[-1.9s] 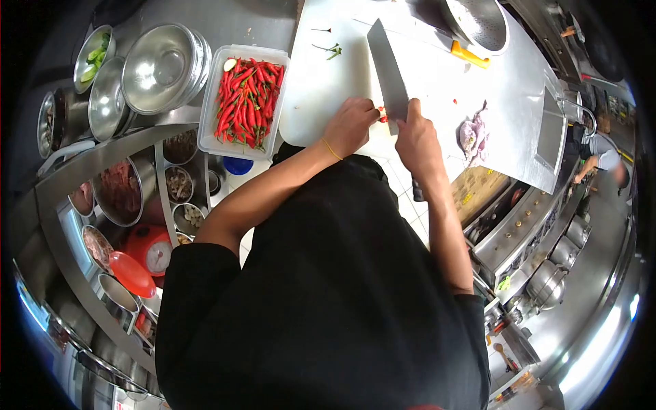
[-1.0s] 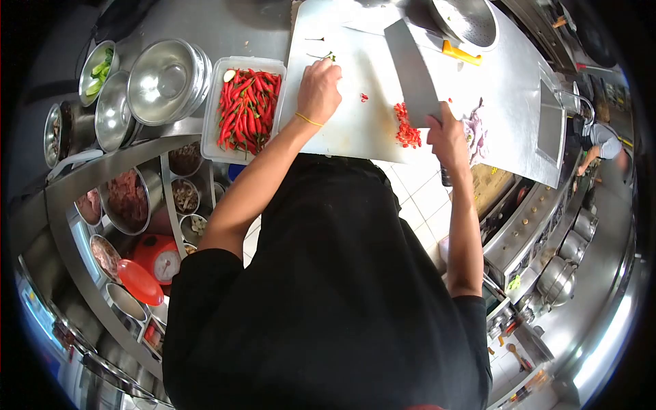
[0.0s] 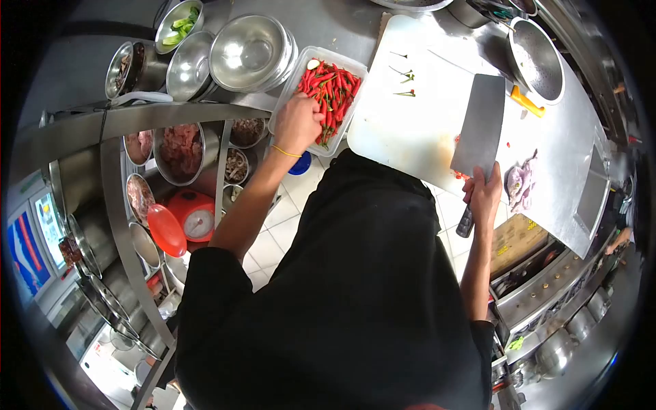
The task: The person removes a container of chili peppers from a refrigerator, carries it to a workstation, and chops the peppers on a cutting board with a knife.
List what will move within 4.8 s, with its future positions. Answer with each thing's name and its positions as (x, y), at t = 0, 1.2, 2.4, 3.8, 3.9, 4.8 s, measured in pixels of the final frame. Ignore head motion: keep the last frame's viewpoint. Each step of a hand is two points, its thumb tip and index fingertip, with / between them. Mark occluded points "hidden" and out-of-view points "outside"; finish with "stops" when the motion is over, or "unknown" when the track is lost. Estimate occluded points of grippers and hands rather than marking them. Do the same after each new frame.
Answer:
steel cleaver: (480, 127) (484, 143) (497, 150) (492, 145) (483, 139) (467, 124)
curved red chili pepper: (319, 113) (435, 146) (435, 146) (437, 145) (436, 146) (441, 154)
red chili pepper: hidden hidden (401, 110) (444, 130) (441, 140) (445, 149)
left hand: (317, 111)/(314, 109) (350, 110)/(359, 102) (406, 110)/(403, 104) (435, 144)/(444, 133) (433, 147)/(441, 138) (434, 154)/(442, 143)
right hand: (478, 165)/(478, 165) (486, 181)/(485, 180) (493, 192)/(492, 186) (491, 188)/(493, 183) (485, 180)/(488, 175) (475, 166)/(483, 159)

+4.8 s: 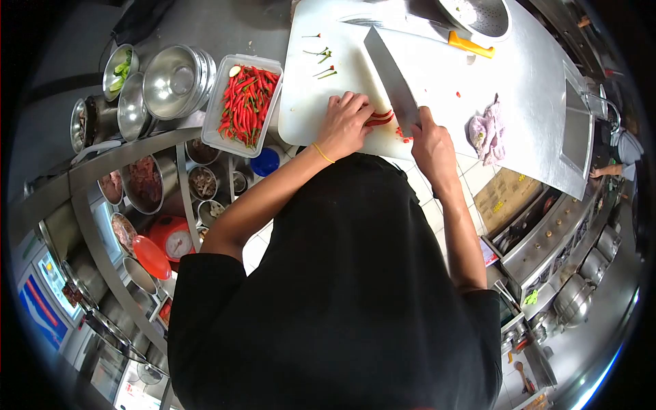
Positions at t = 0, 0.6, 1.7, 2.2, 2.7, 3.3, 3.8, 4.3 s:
steel cleaver: (394, 83) (383, 67) (380, 70) (383, 78) (377, 75) (376, 63) (389, 76) (380, 67)
left hand: (369, 124)/(374, 110) (369, 117)/(383, 111) (371, 115)/(377, 113) (369, 114)/(378, 110) (368, 115)/(373, 112) (368, 114)/(370, 112) (359, 113)/(364, 108) (372, 114)/(373, 114)
right hand: (415, 125)/(421, 115) (405, 110)/(412, 101) (399, 115)/(406, 103) (399, 119)/(408, 104) (392, 122)/(400, 111) (389, 105)/(399, 97) (410, 118)/(418, 107) (399, 110)/(408, 102)

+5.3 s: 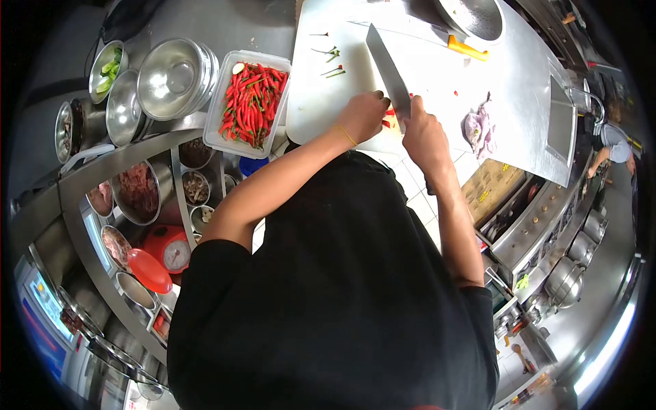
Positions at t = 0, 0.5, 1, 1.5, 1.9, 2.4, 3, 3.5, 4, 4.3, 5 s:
steel cleaver: (391, 76) (384, 65) (387, 66) (390, 67) (390, 67) (389, 68) (405, 69) (396, 92) (391, 74) (394, 83) (388, 71)
red chili pepper: (390, 113) (389, 112) (388, 111) (369, 102) (377, 105) (385, 105) (359, 84) (335, 66) stops
pile of chopped red chili: (411, 134) (411, 134) (411, 134) (411, 134) (411, 132) (412, 129) (413, 126) (418, 109) stops
left hand: (378, 110)/(379, 110) (378, 113)/(381, 111) (380, 108)/(383, 110) (363, 100)/(363, 98) (369, 103)/(371, 102) (378, 103)/(378, 105) (352, 80)/(357, 73) (381, 119)/(381, 118) stops
right hand: (406, 115)/(414, 109) (399, 109)/(408, 104) (399, 106)/(409, 102) (407, 103)/(416, 95) (406, 104)/(415, 94) (403, 106)/(412, 100) (422, 109)/(429, 102) (412, 135)/(415, 125) (403, 115)/(411, 109) (408, 118)/(416, 112) (399, 114)/(408, 108)

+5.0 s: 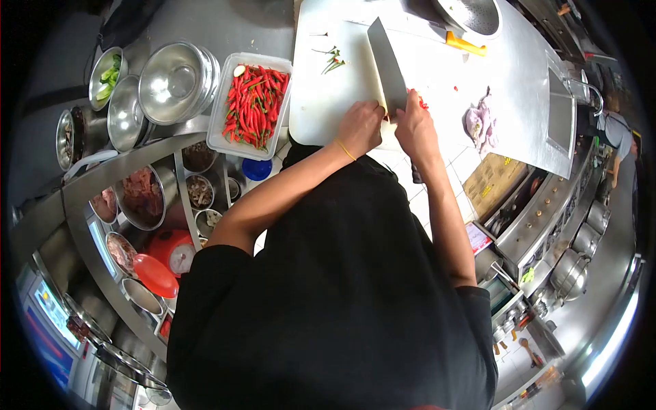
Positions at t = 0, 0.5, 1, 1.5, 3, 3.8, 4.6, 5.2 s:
steel cleaver: (388, 69) (386, 71) (414, 68) (403, 87) (403, 86) (405, 82) (399, 72) (395, 73)
curved red chili pepper: (385, 117) (369, 90) (350, 63) (348, 71) stops
red chili pepper: hidden hidden hidden hidden (273, 63) (394, 121) stops
pile of chopped red chili: (422, 105) (422, 105) (414, 120) (427, 105) stops
left hand: (379, 117)/(380, 118) (377, 115)/(379, 116) (339, 57)/(341, 58) (268, 221)/(274, 213) (279, 63)/(271, 68) (386, 118)/(392, 114) (376, 122)/(387, 119) (378, 121)/(384, 119)
right hand: (401, 111)/(410, 105) (396, 111)/(405, 105) (430, 105)/(435, 94) (416, 125)/(421, 111) (416, 126)/(421, 116) (423, 122)/(430, 112) (413, 112)/(421, 102) (406, 117)/(416, 106)

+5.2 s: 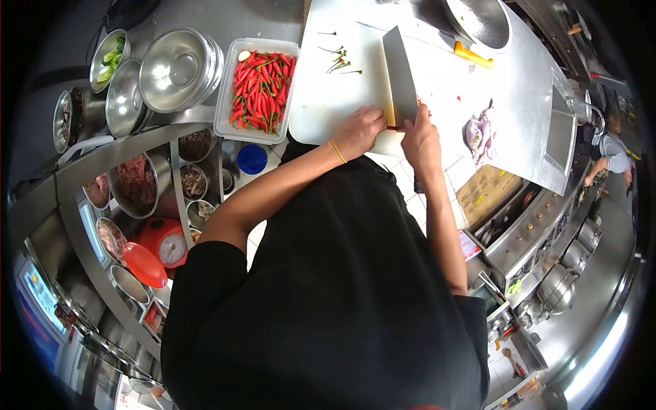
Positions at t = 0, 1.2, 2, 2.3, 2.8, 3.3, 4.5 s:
steel cleaver: (401, 79) (399, 78) (399, 84) (398, 78) (395, 79) (420, 81) (411, 85)
red chili pepper: (392, 128) (392, 127) (392, 126) (391, 126) (390, 126) (339, 54) (353, 79)
pile of chopped red chili: (426, 111) (426, 111) (426, 111) (426, 111) (426, 111) (410, 135) (412, 139)
left hand: (379, 125)/(385, 124) (376, 124)/(385, 122) (377, 124)/(385, 123) (378, 124)/(386, 123) (378, 123)/(387, 121) (321, 64)/(328, 62) (305, 109)/(307, 100)
right hand: (408, 123)/(418, 113) (407, 118)/(418, 110) (407, 122)/(416, 115) (405, 119)/(415, 110) (398, 119)/(408, 113) (430, 117)/(434, 110) (421, 124)/(426, 109)

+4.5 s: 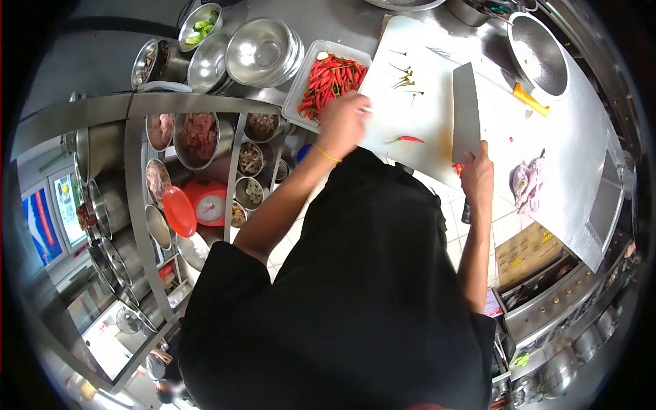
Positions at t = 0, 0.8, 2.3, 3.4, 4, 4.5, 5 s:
red chili pepper: (408, 138) (408, 138) (408, 138) (408, 138) (408, 138) (410, 139) (436, 147)
red chili pepper: hidden hidden hidden (331, 67) (413, 127) (415, 132) (441, 143)
left hand: (366, 113)/(369, 106) (323, 81)/(323, 73) (322, 109)/(330, 100) (320, 87)/(324, 86) (408, 126)/(414, 121) (408, 140)/(417, 128) (434, 145)/(442, 139)

